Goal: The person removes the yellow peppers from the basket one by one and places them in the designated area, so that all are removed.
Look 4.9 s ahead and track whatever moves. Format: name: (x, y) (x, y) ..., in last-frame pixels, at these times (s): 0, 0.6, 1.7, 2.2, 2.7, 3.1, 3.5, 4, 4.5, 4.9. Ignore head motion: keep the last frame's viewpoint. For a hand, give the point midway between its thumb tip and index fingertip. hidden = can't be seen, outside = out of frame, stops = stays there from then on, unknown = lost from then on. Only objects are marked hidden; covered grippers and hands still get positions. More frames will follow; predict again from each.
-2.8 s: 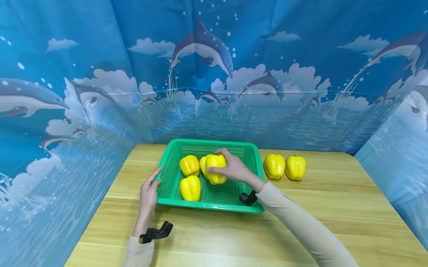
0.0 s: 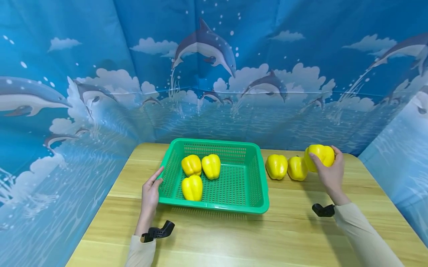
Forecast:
yellow bell pepper: (319, 158) (325, 164) (320, 170) stops
right hand: (329, 150) (336, 157) (331, 163) (331, 164) (332, 163) (335, 159) (327, 152) (299, 145) (280, 149) (266, 152)

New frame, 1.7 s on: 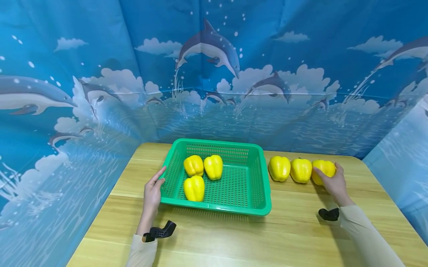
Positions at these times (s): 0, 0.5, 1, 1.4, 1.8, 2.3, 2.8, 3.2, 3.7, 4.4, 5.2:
right hand: (335, 166) (334, 166) (335, 165) (339, 162) (330, 154) (303, 147) (284, 150) (269, 153) (253, 150) (233, 153) (218, 159)

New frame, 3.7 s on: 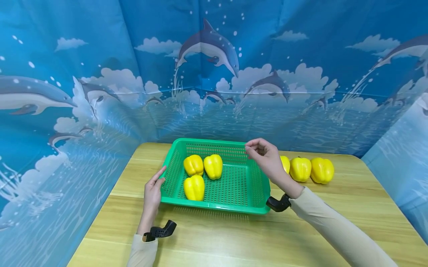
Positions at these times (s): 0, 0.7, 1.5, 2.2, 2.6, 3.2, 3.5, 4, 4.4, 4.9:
right hand: (252, 148) (233, 152) (218, 158) stops

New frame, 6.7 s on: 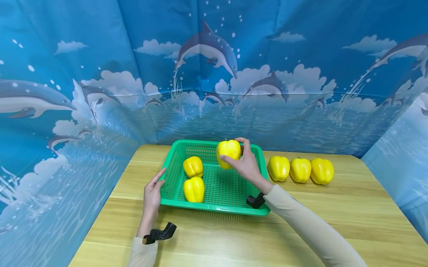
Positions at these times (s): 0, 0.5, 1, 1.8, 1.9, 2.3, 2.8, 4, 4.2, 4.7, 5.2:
yellow bell pepper: (229, 154) (242, 148) (255, 146) (270, 150) (272, 151) (281, 155) (292, 154) (339, 157) (343, 160) (348, 163) (350, 167)
right hand: (235, 148) (250, 142) (263, 139) (280, 144) (282, 145) (291, 147) (302, 148) (349, 152) (353, 154) (357, 159) (360, 165)

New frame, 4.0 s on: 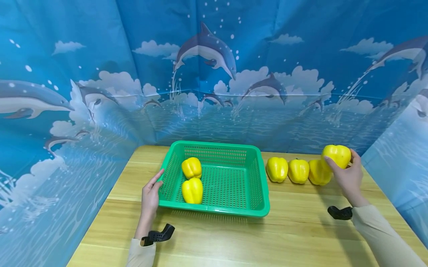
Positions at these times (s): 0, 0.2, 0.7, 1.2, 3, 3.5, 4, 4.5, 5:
yellow bell pepper: (336, 158) (340, 161) (346, 164) (348, 168) (344, 173) stops
right hand: (346, 153) (351, 155) (354, 161) (357, 166) (353, 174) (353, 174) (355, 174) (356, 175) (351, 163)

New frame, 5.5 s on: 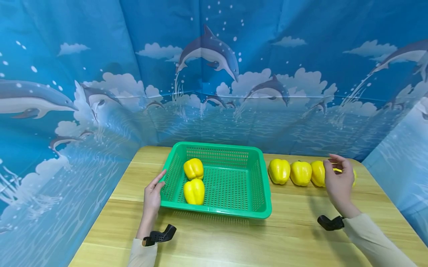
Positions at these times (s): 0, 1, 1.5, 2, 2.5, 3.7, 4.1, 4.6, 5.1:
right hand: (335, 158) (288, 165) (270, 168) (247, 169) (232, 170) (207, 175) (201, 178) (199, 184) (197, 185)

